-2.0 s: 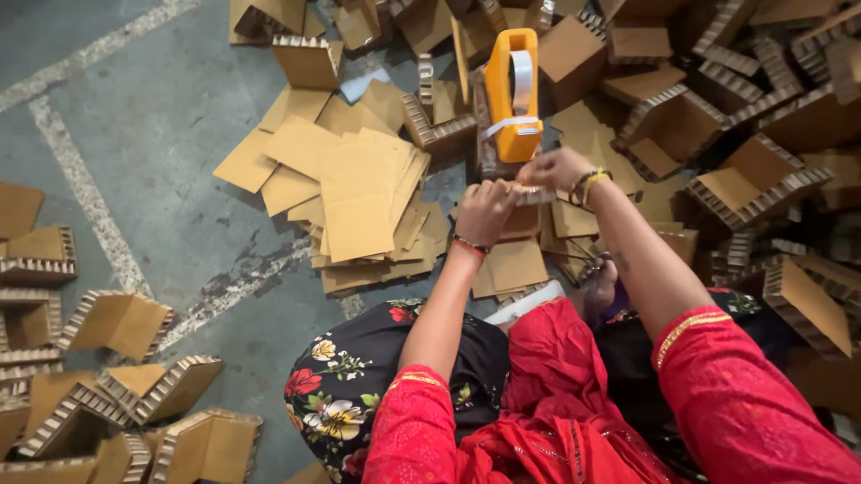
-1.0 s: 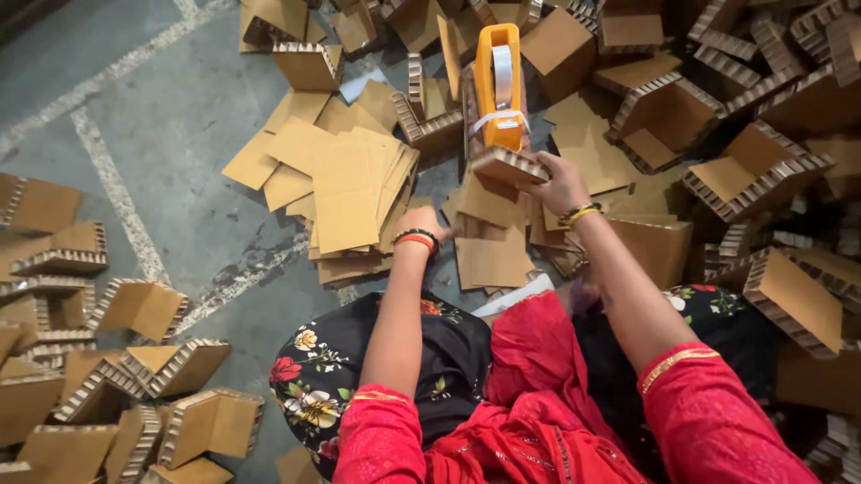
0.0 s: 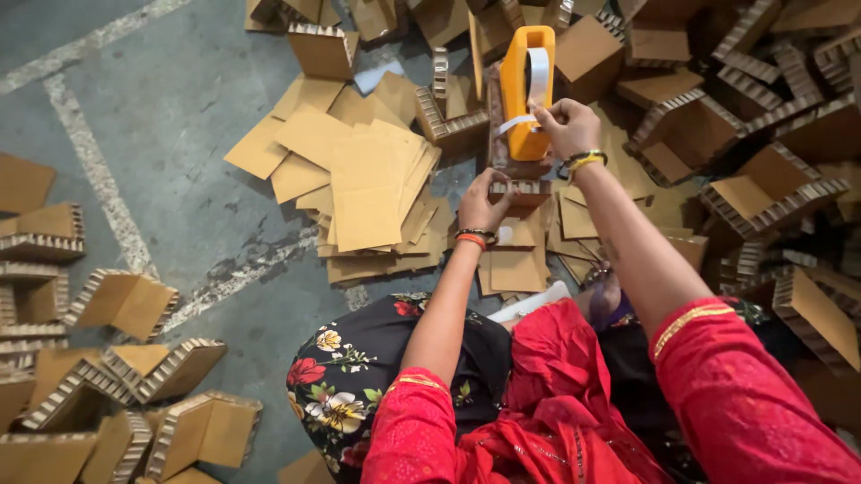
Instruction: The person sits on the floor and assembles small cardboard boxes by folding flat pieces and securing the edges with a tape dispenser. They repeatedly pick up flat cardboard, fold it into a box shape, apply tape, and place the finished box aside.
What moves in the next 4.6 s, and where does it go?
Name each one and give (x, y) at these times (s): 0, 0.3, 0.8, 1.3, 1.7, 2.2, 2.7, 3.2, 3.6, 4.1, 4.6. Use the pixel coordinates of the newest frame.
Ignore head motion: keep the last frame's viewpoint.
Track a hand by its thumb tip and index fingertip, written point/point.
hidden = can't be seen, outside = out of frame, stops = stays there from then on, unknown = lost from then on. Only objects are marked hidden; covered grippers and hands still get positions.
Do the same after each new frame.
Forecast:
L-shaped honeycomb cardboard piece: (518, 206) (523, 205) (530, 201) (543, 204) (528, 195) (518, 198) (522, 197) (529, 196) (535, 193) stops
left hand: (517, 186)/(504, 179) (523, 188)/(506, 177) (505, 200)/(512, 178) (521, 210)/(540, 198) (512, 195)/(525, 172) (504, 201)/(495, 177) (506, 197)/(518, 174) (510, 199)/(520, 175) (515, 198)/(519, 171) stops
right hand: (539, 109)/(545, 119) (538, 204)/(537, 222) (539, 193)/(551, 166) (550, 186)/(547, 180) (535, 204)/(530, 175) (557, 115)/(556, 109) (540, 181)/(542, 202) (559, 103)/(565, 99) (555, 105)/(556, 104) (551, 103)/(549, 108) (535, 195)/(568, 163)

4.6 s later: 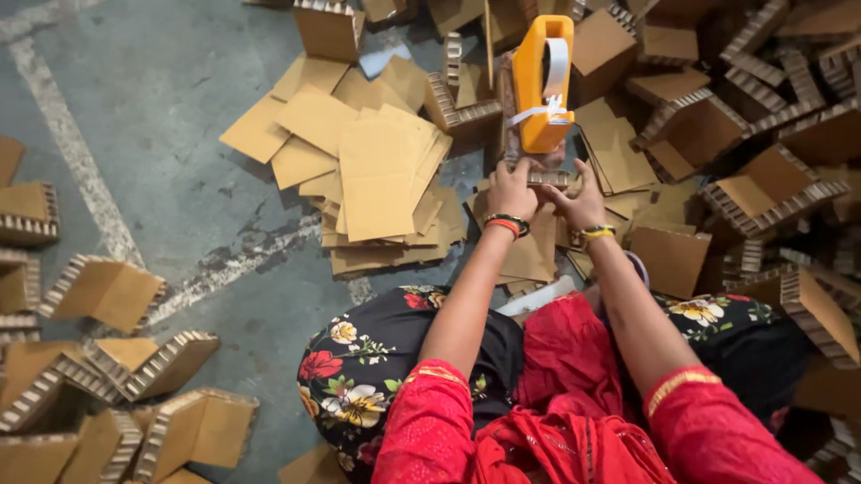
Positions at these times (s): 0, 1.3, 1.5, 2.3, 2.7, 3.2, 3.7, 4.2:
L-shaped honeycomb cardboard piece: (546, 186) (552, 172) (562, 174) (619, 203) hidden hidden hidden hidden
L-shaped honeycomb cardboard piece: (689, 134) (689, 134) (689, 134) (689, 134) (689, 134) (681, 135) (580, 232) (530, 257)
flat creased cardboard sheet: (531, 243) (531, 243) (531, 243) (531, 243) (531, 243) (531, 243) (530, 233) (529, 222)
left hand: (525, 186)/(533, 165) (530, 183)/(538, 159) (535, 185)/(546, 162) (605, 225)/(617, 216) (514, 194)/(513, 187) (511, 230)/(506, 181) (503, 231)/(501, 179) (518, 207)/(506, 190)
right hand: (544, 189)/(576, 157) (544, 139)/(545, 145) (556, 137)/(552, 148) (631, 181)/(610, 178) (748, 64)/(737, 39) (662, 127)/(647, 113) (608, 213)/(610, 193) (548, 246)/(552, 235)

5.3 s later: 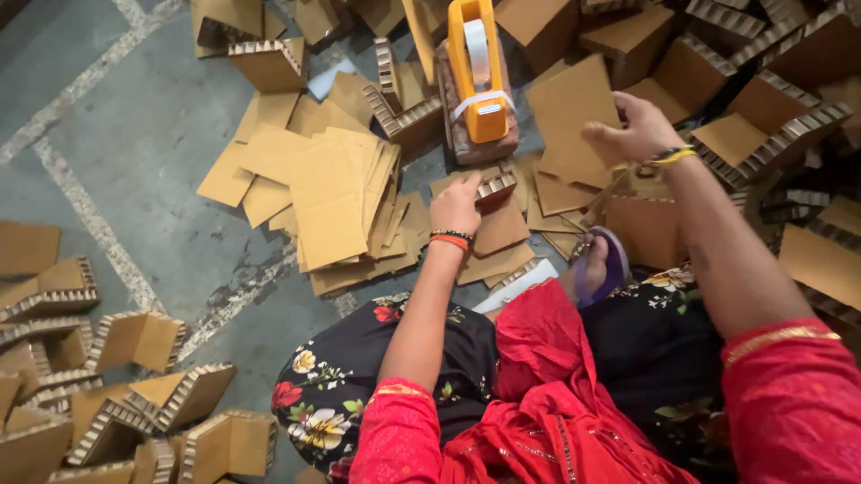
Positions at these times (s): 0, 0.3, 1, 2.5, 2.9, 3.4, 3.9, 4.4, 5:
L-shaped honeycomb cardboard piece: (495, 208) (495, 209) (497, 206) (508, 192) (515, 202) (453, 159) (487, 197) (500, 191) (506, 193)
flat creased cardboard sheet: (576, 121) (507, 222) (495, 226) hidden hidden hidden hidden hidden hidden
left hand: (469, 206)/(479, 179) (476, 199)/(484, 177) (474, 205)/(485, 177) (490, 181)/(505, 161) (510, 225)/(518, 196) (442, 179)/(414, 172) (471, 190)/(481, 167) (483, 187)/(492, 164) (481, 181)/(497, 159)
right hand: (585, 135)/(591, 108) (521, 230)/(525, 194) (492, 208)/(496, 181) (507, 126)/(513, 133) (532, 179)/(529, 171) (485, 185)/(493, 143) (507, 170)/(501, 151) (513, 109)/(520, 120) (528, 188)/(551, 177)

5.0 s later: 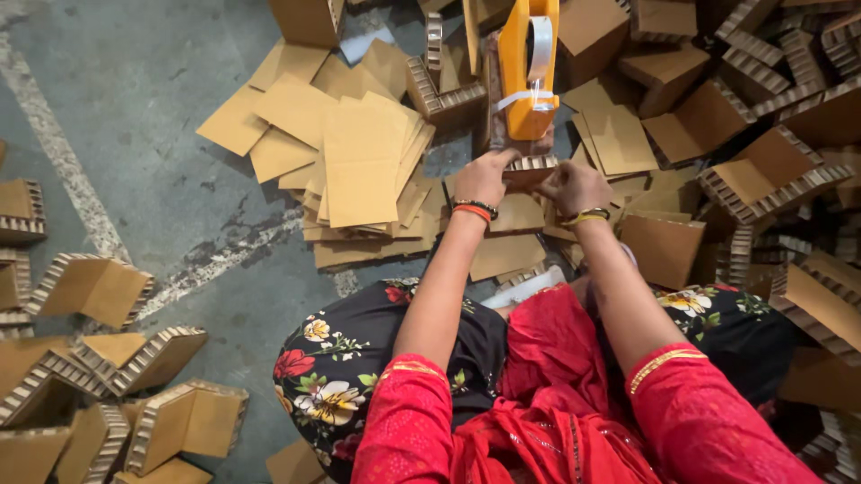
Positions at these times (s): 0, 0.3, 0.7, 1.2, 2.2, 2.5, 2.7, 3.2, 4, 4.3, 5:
L-shaped honeycomb cardboard piece: (525, 188) (523, 185) (542, 196) (510, 182) (517, 181) (518, 175) (520, 175) (524, 172) (549, 197) (540, 242) (533, 245)
left hand: (498, 175)/(518, 155) (498, 169)/(519, 154) (523, 210)/(541, 187) (500, 187)/(506, 144) (498, 178)/(501, 151) (498, 175)/(503, 153) (498, 170)/(497, 146) (504, 172)/(501, 138) (517, 193)/(515, 163) (495, 189)/(493, 179) (488, 182)/(479, 167)
right hand: (538, 190)/(560, 182) (534, 132)/(535, 129) (547, 172)/(546, 163) (519, 189)/(523, 167) (530, 81)/(536, 97) (547, 154)/(550, 178) (526, 185)/(533, 204) (532, 139)/(530, 134) (563, 168)/(551, 174) (561, 192)/(550, 190) (563, 228)/(557, 203)

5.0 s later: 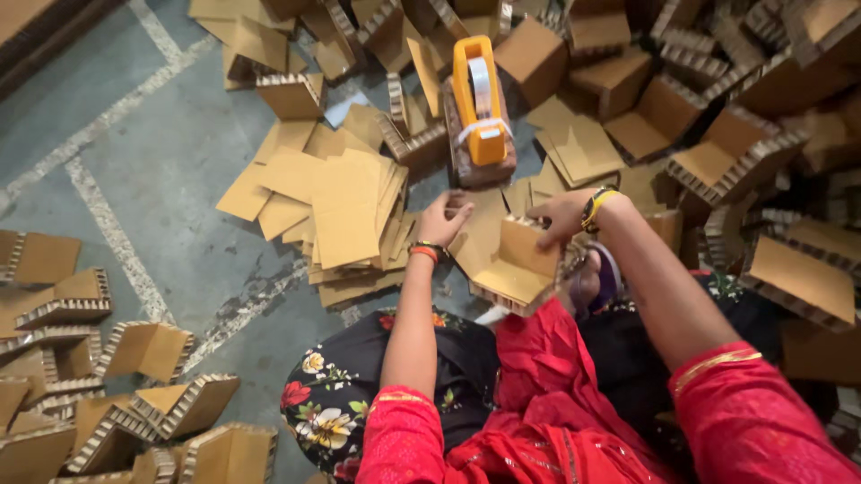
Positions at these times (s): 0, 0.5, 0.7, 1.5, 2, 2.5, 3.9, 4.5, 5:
L-shaped honeycomb cardboard piece: (733, 156) (733, 150) (697, 152) (487, 248) (488, 232) (479, 227) (472, 233) (475, 220) (480, 212)
flat creased cardboard sheet: (583, 145) (583, 145) (583, 145) (583, 145) (566, 142) (562, 139) (471, 248) hidden hidden
left hand: (473, 211)/(464, 198) (460, 225)/(439, 192) (455, 217)/(442, 188) (488, 236)/(483, 212) (461, 230)/(472, 205) (447, 218)/(461, 197) (444, 235)/(461, 206) (454, 220)/(457, 193) (461, 208)/(467, 182)
right hand: (543, 245)/(537, 222) (723, 132)/(772, 104) (728, 153)/(744, 130) (513, 237)/(488, 218) (555, 174)/(582, 127) (579, 138)/(589, 133) (481, 232)/(488, 207) (488, 175)/(488, 147) (495, 155)/(499, 172)

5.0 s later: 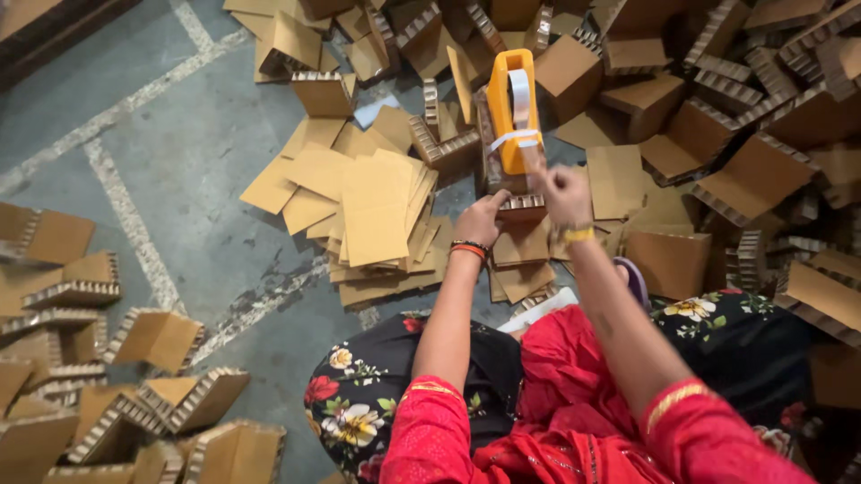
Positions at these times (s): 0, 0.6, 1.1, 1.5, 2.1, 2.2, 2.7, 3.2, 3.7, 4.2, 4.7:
L-shaped honeycomb cardboard piece: (521, 225) (525, 223) (537, 226) (492, 183) (511, 224) (514, 226) (517, 219) (522, 221) (528, 219) (530, 222) (551, 232)
left hand: (498, 220)/(507, 195) (493, 217)/(511, 192) (516, 223)/(530, 214) (471, 199)/(451, 191) (491, 228)/(475, 194) (508, 233)/(497, 188) (493, 213)/(506, 189) (498, 214)/(509, 192) (497, 210)/(518, 192) (507, 220)/(524, 195) (538, 238)/(556, 223)
right hand: (538, 171)/(540, 187) (528, 203)/(543, 186) (540, 205)/(536, 200) (528, 201)/(524, 191) (527, 220)/(530, 196) (531, 223)/(530, 199) (528, 209)/(537, 189) (536, 154)/(543, 171) (541, 218)/(556, 216) (540, 176)/(541, 174) (555, 205)/(552, 200)

